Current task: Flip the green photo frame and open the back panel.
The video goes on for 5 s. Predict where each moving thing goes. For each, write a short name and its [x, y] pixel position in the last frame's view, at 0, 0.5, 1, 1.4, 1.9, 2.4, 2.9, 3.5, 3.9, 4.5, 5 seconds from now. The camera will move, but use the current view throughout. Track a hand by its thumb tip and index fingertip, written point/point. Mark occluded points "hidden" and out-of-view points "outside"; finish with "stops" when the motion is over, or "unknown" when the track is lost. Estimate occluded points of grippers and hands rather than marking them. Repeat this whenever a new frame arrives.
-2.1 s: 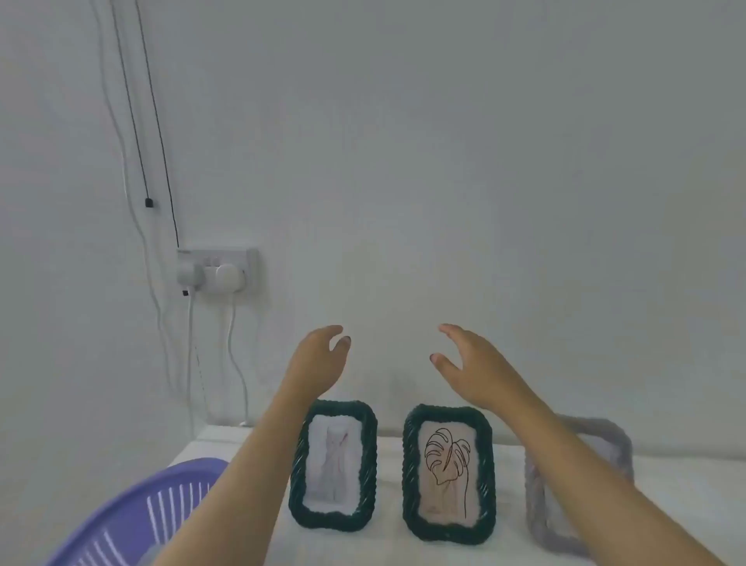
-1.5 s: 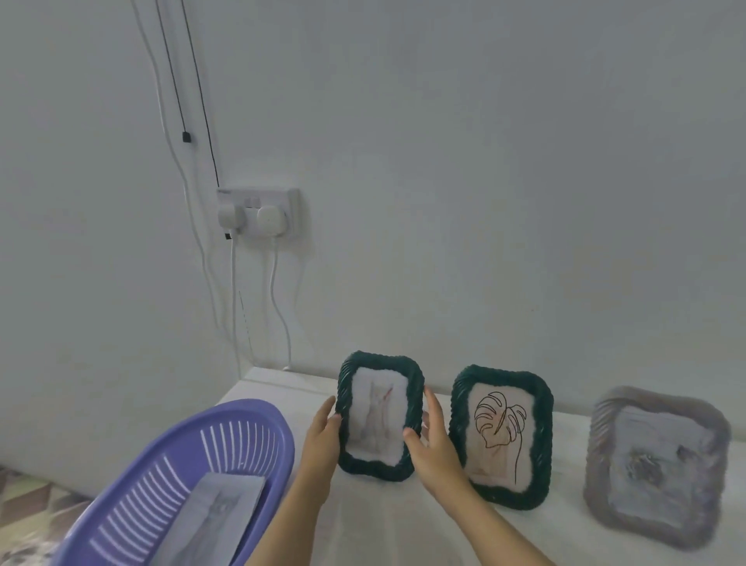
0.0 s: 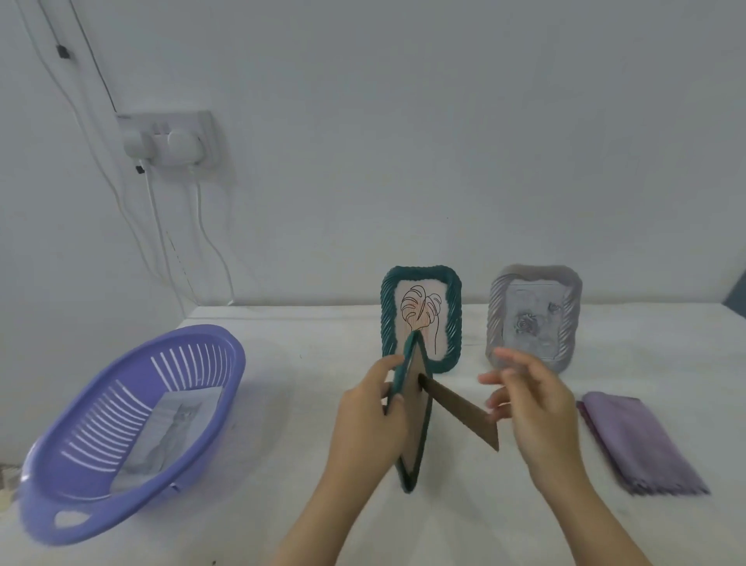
green photo frame: [411, 411] [433, 421] [435, 469] [435, 473] [435, 472] [434, 471] [433, 479] stops
brown cardboard back panel: [420, 408] [432, 418] [434, 468] stops
left hand: [393, 392]/[410, 357] [378, 419]/[380, 393] [378, 466]/[389, 421] [393, 442]/[390, 408] [405, 443]/[399, 404] [406, 441]/[399, 399] [407, 554]/[405, 494] [399, 538]/[413, 518] [398, 539]/[417, 538] [413, 532]/[393, 455] [412, 532]/[398, 455]
right hand: [508, 370]/[492, 352] [478, 421]/[487, 381] [474, 454]/[483, 397] [469, 437]/[466, 400] [458, 432]/[451, 409] [458, 428]/[452, 398] [487, 562]/[468, 493] [483, 545]/[468, 518] [477, 550]/[461, 537] [473, 498]/[466, 463] [472, 490]/[464, 459]

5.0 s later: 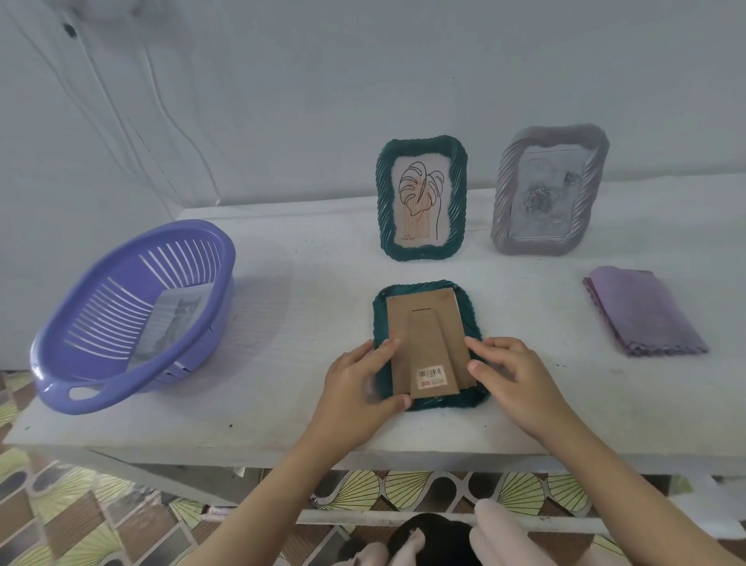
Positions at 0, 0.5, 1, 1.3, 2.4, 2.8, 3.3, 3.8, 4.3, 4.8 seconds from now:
left hand: [410, 395]/[396, 331] [408, 392]/[396, 333] [409, 376]/[406, 333] [406, 360]/[403, 333] [414, 386]/[406, 334] [415, 383]/[416, 344] [416, 384]/[419, 340] [416, 383]/[418, 345] [414, 386]/[421, 352] [415, 386]/[418, 352]
right hand: [469, 358]/[462, 333] [465, 355]/[462, 318] [474, 344]/[467, 321] [461, 353]/[460, 314] [455, 357]/[460, 311] [448, 355]/[451, 315] [438, 357]/[440, 320] [449, 348]/[454, 311] [457, 339]/[463, 307] [452, 342]/[463, 301]

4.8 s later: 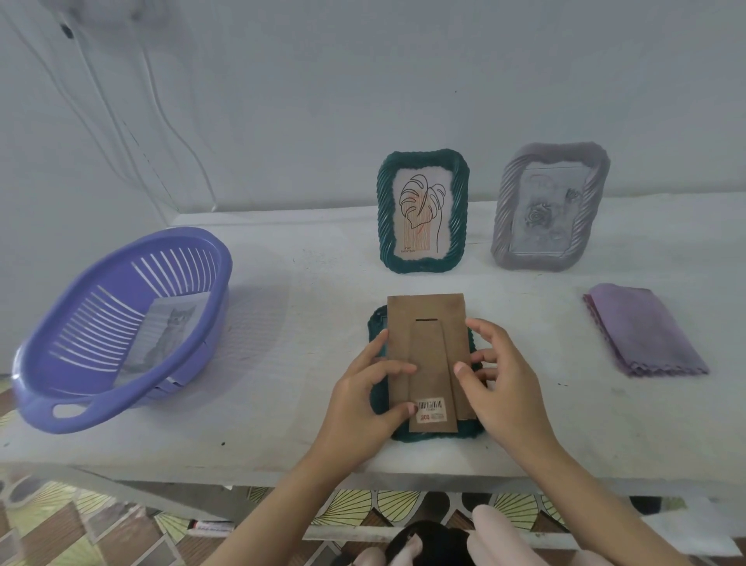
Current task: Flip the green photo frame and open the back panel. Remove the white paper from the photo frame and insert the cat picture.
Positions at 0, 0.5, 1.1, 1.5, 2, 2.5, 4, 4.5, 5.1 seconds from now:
brown cardboard back panel: [429, 362] [428, 363] [429, 358] [352, 282] [330, 292] [322, 292] stops
white paper sheet: hidden hidden hidden [425, 371] [425, 371] [425, 371] [424, 360] [423, 364] [316, 339]
purple plastic basket: [126, 327] [126, 327] [126, 327] [126, 327] [126, 327] [126, 327] [126, 327] [126, 327] [115, 317]
left hand: [415, 405]/[420, 370] [415, 407]/[421, 371] [410, 398]/[412, 344] [337, 312]/[339, 269] [313, 313]/[316, 281] [392, 369]/[393, 322] [396, 385]/[394, 338] [383, 376]/[384, 331] [177, 318]/[201, 304]
right hand: [454, 360]/[465, 318] [450, 356]/[458, 316] [453, 350]/[453, 313] [379, 281]/[379, 247] [361, 291]/[348, 269] [439, 328]/[434, 302] [454, 362]/[446, 348] [457, 350]/[440, 332] [357, 331]/[346, 314]

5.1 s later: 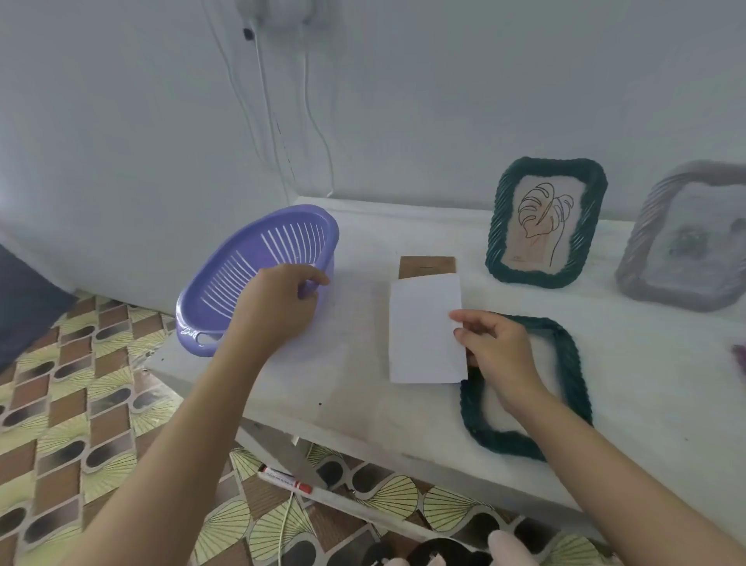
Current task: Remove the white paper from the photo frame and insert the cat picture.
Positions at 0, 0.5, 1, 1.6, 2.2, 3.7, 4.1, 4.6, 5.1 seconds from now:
white paper sheet: [427, 329] [345, 317] [332, 322] [333, 337] [338, 332] stops
cat picture: [286, 298] [286, 298] [286, 298] [286, 298] [286, 298] [319, 245] [372, 246] [514, 364] [528, 383]
purple plastic basket: [256, 275] [252, 272] [253, 273] [266, 288] [259, 293] stops
left hand: [306, 286]/[325, 278] [275, 279]/[292, 264] [282, 290]/[302, 277] [314, 325]/[331, 317] [207, 302]/[205, 281] [344, 288]/[330, 239] [342, 254]/[344, 220] [486, 362]/[500, 348] [508, 379]/[508, 351]
right hand: [458, 331]/[451, 312] [370, 327]/[368, 312] [340, 336]/[350, 311] [337, 339]/[346, 308] [316, 249]/[308, 233] [363, 239]/[350, 223] [410, 242]/[425, 207] [547, 354]/[544, 340] [565, 379]/[558, 361]

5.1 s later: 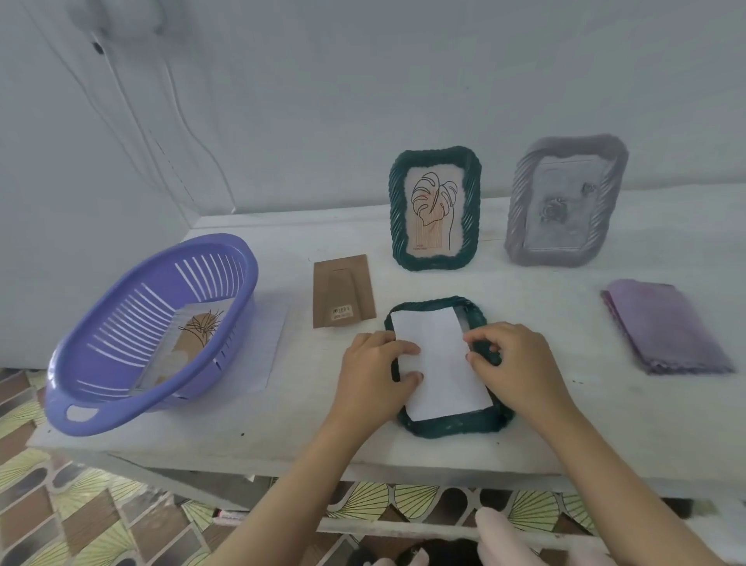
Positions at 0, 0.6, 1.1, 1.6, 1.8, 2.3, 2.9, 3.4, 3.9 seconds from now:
brown cardboard back panel: [343, 291] [343, 291] [343, 291] [343, 291] [343, 291] [341, 290] [370, 268] [432, 350] [437, 359]
left hand: [420, 364]/[418, 337] [423, 363]/[409, 318] [419, 363]/[408, 317] [403, 348]/[396, 307] [347, 314]/[332, 288] [332, 314]/[320, 280] [353, 301]/[343, 266] [422, 371]/[408, 328] [420, 370]/[412, 332]
right hand: [470, 351]/[462, 337] [474, 354]/[462, 328] [471, 356]/[461, 332] [458, 342]/[450, 324] [413, 303]/[405, 282] [360, 304]/[365, 264] [397, 281]/[397, 250] [465, 355]/[454, 328] [466, 367]/[459, 338]

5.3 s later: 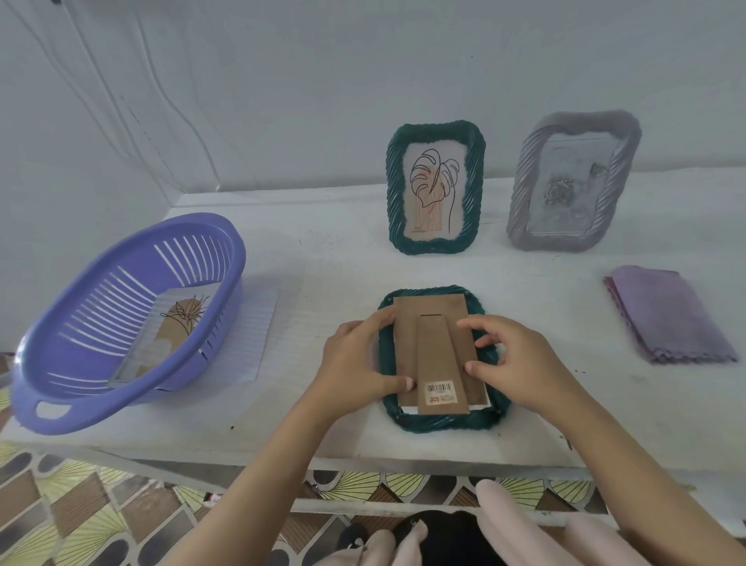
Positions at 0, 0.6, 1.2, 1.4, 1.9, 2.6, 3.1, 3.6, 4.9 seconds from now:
left hand: [415, 377]/[399, 302] [412, 355]/[410, 293] [414, 367]/[411, 313] [415, 368]/[410, 317] [416, 353]/[409, 325] [420, 342]/[394, 283] [420, 341]/[404, 293] [419, 342]/[403, 293] [400, 410]/[407, 387]
right hand: [465, 361]/[455, 318] [473, 340]/[467, 304] [473, 353]/[466, 316] [473, 351]/[466, 314] [469, 349]/[462, 315] [456, 324]/[459, 280] [456, 323]/[457, 279] [457, 325]/[454, 288] [482, 411]/[470, 399]

